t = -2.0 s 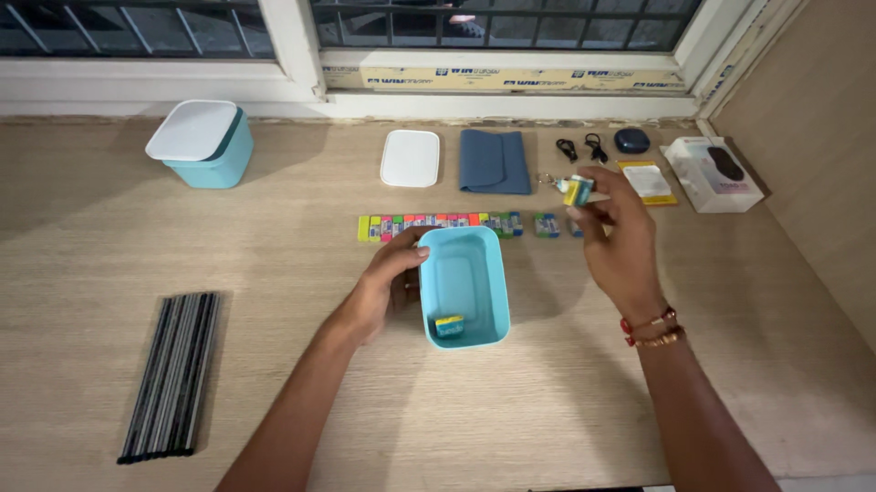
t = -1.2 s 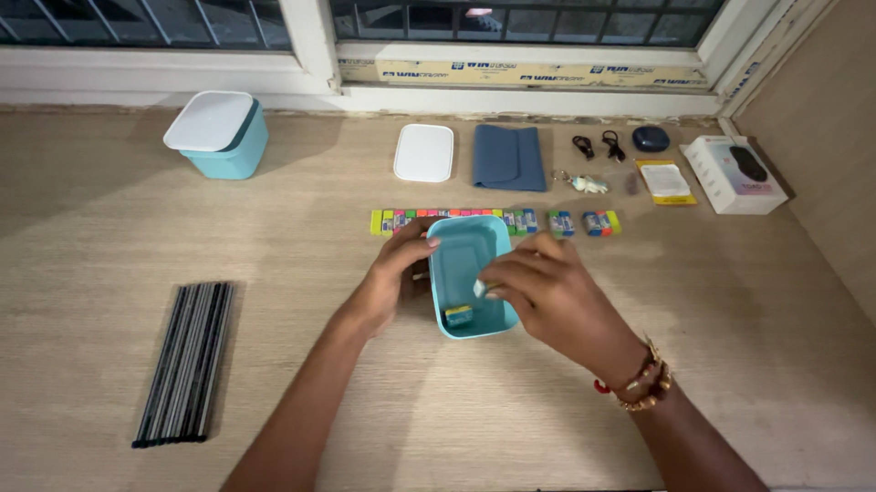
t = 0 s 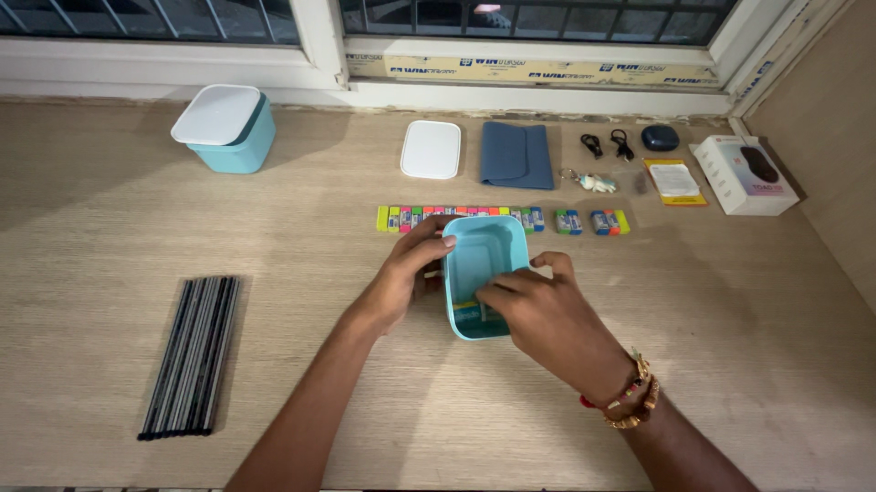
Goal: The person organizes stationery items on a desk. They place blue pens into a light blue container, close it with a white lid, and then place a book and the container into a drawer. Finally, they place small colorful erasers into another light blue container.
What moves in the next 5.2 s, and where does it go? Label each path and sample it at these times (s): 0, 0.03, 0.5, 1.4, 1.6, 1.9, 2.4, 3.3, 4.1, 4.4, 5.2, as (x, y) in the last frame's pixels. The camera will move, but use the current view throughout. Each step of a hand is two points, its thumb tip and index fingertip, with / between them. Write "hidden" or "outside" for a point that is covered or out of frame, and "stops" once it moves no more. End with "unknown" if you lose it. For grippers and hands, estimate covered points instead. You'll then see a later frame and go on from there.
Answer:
open light blue container: (486, 275) (486, 275) (485, 277) (345, 226) (328, 224) (325, 227) (330, 235) (333, 231) (354, 244) (360, 239) (366, 240)
teal and yellow eraser: hidden hidden hidden (357, 272) (337, 269) (329, 272) (326, 274) (341, 265) (346, 283) hidden hidden
neon yellow eraser: (387, 217) (387, 217) (387, 217) (387, 217) (387, 217) (387, 217) (386, 214) (392, 193) (331, 241) (334, 263) (336, 266)
left hand: (448, 237)/(464, 226) (448, 238)/(464, 226) (448, 238)/(464, 227) (291, 189)/(326, 188) (272, 192)/(304, 191) (265, 195)/(301, 192) (273, 202)/(305, 191) (275, 198)/(304, 192) (302, 207)/(327, 194) (310, 205)/(331, 194) (317, 205)/(338, 195)
right hand: (512, 308)/(485, 305) (510, 309)/(484, 307) (500, 314)/(484, 315) (490, 271)/(481, 260) (476, 276)/(469, 263) (441, 268)/(436, 242) (402, 229)/(373, 199) (396, 212)/(387, 173) (352, 247)/(330, 235) (369, 267)/(348, 262) (373, 264)/(360, 262)

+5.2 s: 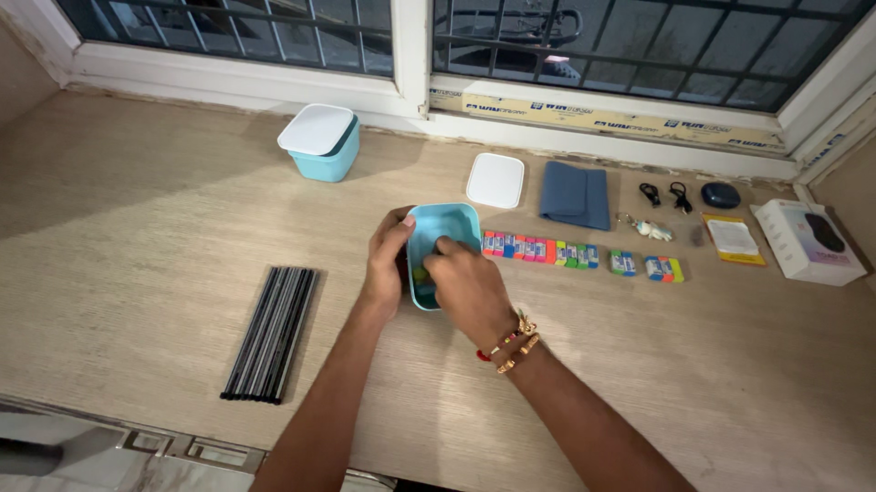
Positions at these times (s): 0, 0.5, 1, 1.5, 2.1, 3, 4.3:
open light blue container: (443, 254) (442, 255) (435, 254) (418, 251) (420, 250) (422, 251) (427, 252)
neon yellow eraser in sleeve: hidden hidden hidden (461, 241) (454, 232) (440, 216) hidden
left hand: (409, 219)/(423, 212) (407, 217)/(424, 211) (399, 214)/(418, 206) (378, 210)/(400, 207) (379, 210)/(401, 207) (383, 212)/(402, 205) (393, 212)/(409, 207)
right hand: (445, 277)/(434, 274) (449, 281)/(431, 272) (470, 226)/(453, 222) (485, 239)/(477, 221) (462, 253)/(453, 224) (448, 226)/(448, 209) (446, 267)/(431, 258)

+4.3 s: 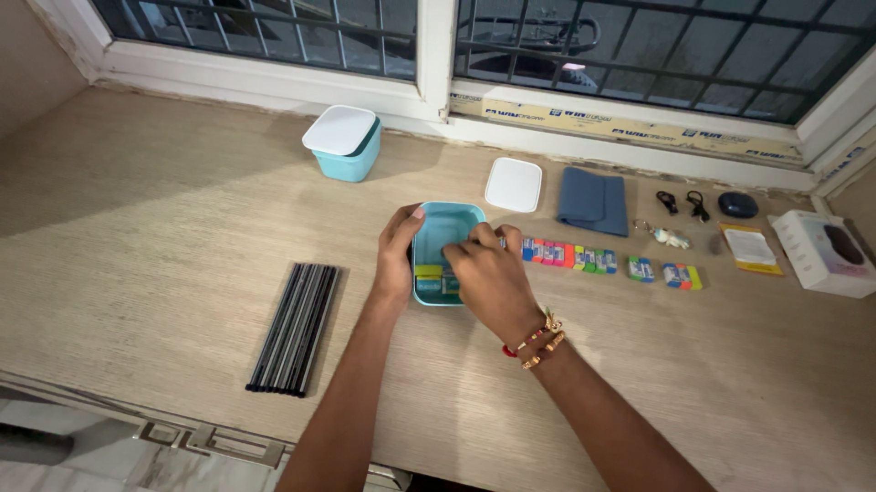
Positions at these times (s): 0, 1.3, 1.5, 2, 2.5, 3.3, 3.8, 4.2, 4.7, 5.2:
open light blue container: (448, 253) (445, 252) (447, 252) (447, 253) (461, 258) (481, 268) (481, 270) (476, 267) (459, 266) (461, 264)
pink eraser in sleeve: (489, 244) (489, 244) (490, 244) (492, 245) (520, 225) (489, 257) (467, 279) (456, 276) stops
green eraser in sleeve: hidden (498, 246) (498, 246) (498, 246) (498, 246) (498, 246) (498, 246) (498, 246) (498, 246) (511, 233)
left hand: (416, 213)/(430, 208) (408, 211)/(426, 212) (410, 211)/(427, 212) (409, 211)/(428, 212) (429, 217)/(441, 216) (453, 230)/(463, 227) (455, 229)/(465, 227) (447, 228)/(458, 227) (431, 220)/(445, 222) (434, 219)/(448, 221)
right hand: (466, 268)/(452, 259) (517, 255)/(517, 218) (494, 260)/(496, 227) (489, 269)/(486, 236) (507, 236)/(518, 211) (473, 277)/(467, 271) (484, 288)/(466, 276) (481, 263)/(470, 249) (522, 254)/(519, 221) (506, 263)/(497, 235)

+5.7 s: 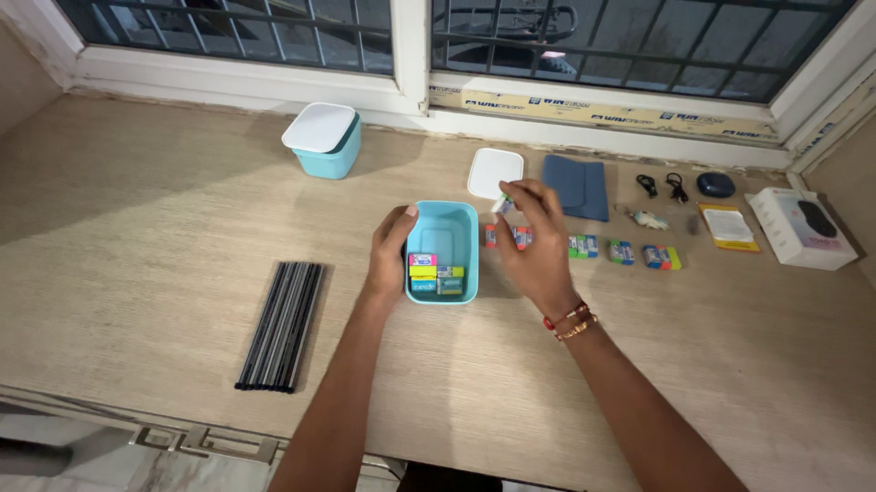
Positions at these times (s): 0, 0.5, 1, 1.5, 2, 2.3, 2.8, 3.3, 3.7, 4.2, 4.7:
green eraser in sleeve: (502, 204) (449, 251) stops
orange eraser in sleeve: (491, 236) (491, 236) (491, 236) (491, 236) (491, 236) (491, 236) (491, 236) (491, 236) (493, 235) (493, 236) (500, 206)
right hand: (495, 218)/(500, 184) (451, 255)/(452, 250) (465, 261)/(462, 260) (475, 268)/(456, 257) (474, 268)/(453, 257) (439, 261)/(447, 226) (501, 232)/(508, 204) (494, 253)/(500, 213) (493, 247)/(493, 225) (494, 247)/(490, 226) (495, 228)/(499, 195)

